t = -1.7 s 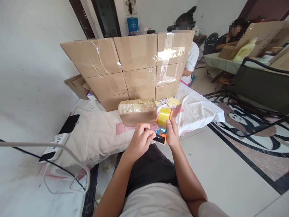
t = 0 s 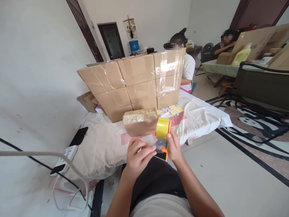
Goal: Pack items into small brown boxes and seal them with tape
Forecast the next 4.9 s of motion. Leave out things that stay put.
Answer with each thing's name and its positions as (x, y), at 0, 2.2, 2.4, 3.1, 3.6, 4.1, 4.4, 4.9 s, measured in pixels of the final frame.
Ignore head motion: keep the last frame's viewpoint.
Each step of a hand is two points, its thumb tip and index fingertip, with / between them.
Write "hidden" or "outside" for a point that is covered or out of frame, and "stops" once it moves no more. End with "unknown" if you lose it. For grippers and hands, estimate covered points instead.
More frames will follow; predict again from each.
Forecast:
orange and blue tape dispenser with yellow roll: (163, 137) (159, 137) (158, 138) (154, 137) (158, 135) (158, 135) (154, 138) (146, 146)
right hand: (167, 133)/(160, 130) (164, 131)/(161, 130) (164, 131)/(162, 131) (157, 140)/(159, 141) (156, 140)/(164, 144) (163, 136)/(168, 142) (164, 134)/(164, 138) (158, 135)/(155, 138)

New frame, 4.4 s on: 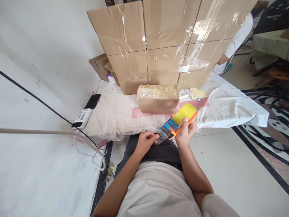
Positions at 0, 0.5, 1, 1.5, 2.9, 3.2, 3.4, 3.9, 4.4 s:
orange and blue tape dispenser with yellow roll: (181, 119) (167, 126) (174, 125) (183, 124) (193, 105) (190, 99) (194, 100) stops
strip of clear tape: (161, 137) (163, 144) (160, 142) (158, 141) (151, 127) (150, 123) (149, 125) (151, 119) (150, 88)
left hand: (159, 135)/(156, 141) (162, 138)/(159, 144) (159, 138)/(157, 143) (160, 141)/(148, 149) (146, 128)/(149, 132) (146, 127)/(147, 126) (147, 127)/(147, 126) (145, 134)/(145, 120) (126, 129)/(128, 132)
right hand: (185, 118)/(181, 122) (177, 117)/(171, 119) unknown

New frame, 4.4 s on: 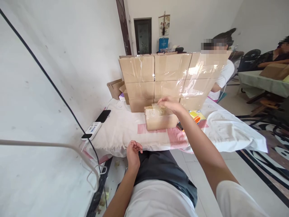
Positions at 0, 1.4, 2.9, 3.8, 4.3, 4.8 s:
orange and blue tape dispenser with yellow roll: (193, 118) (193, 118) (223, 120) stops
left hand: (134, 142)/(135, 146) (147, 143)/(146, 148) (154, 148)/(152, 154) (146, 148)/(146, 150) (151, 146)/(150, 147) (151, 146)/(150, 146)
right hand: (158, 104)/(159, 106) (157, 114)/(156, 113) (222, 114)/(232, 113) (191, 114)/(190, 117) (184, 117)/(182, 114) (180, 118)/(180, 116)

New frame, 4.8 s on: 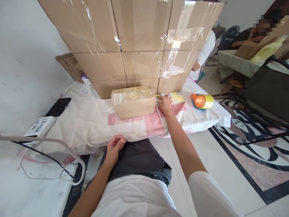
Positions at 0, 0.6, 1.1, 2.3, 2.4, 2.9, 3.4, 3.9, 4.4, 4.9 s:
small taped brown box: (134, 102) (134, 102) (134, 102) (117, 104) (118, 104) (119, 104) stops
left hand: (123, 139)/(123, 139) (123, 139)/(123, 138) (120, 137)/(123, 140) (88, 105)/(98, 105) (90, 108)/(101, 104) (95, 110)/(101, 106) (96, 109)/(104, 105) (96, 110)/(105, 106) (97, 109)/(107, 109) (98, 109)/(106, 106)
right hand: (160, 101)/(159, 100) (160, 98)/(159, 98) (155, 97)/(156, 99) (142, 106)/(143, 107) (141, 107)/(143, 108) (142, 106)/(140, 105) (145, 108)/(142, 104) (144, 109)/(142, 107) stops

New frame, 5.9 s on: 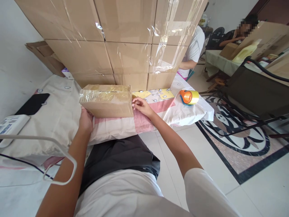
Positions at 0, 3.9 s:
left hand: (80, 105)/(91, 101) (36, 77)/(45, 81)
right hand: (132, 105)/(133, 103) (55, 82)/(52, 79)

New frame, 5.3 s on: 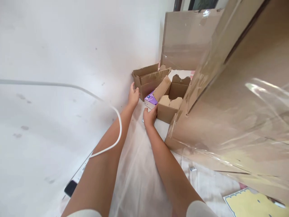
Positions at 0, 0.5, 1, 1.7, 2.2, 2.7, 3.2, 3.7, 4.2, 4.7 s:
small open brown box with long flaps: (149, 81) (151, 79) (145, 62) hidden outside hidden hidden hidden hidden hidden
purple tissue pack: (151, 101) (150, 98) (150, 94) hidden hidden hidden hidden hidden hidden hidden
left hand: (138, 87)/(135, 83) (146, 92)/(146, 86) (134, 89)/(130, 73) unknown
right hand: (148, 109)/(156, 104) (147, 106)/(156, 102) (148, 99)/(154, 99) outside unknown

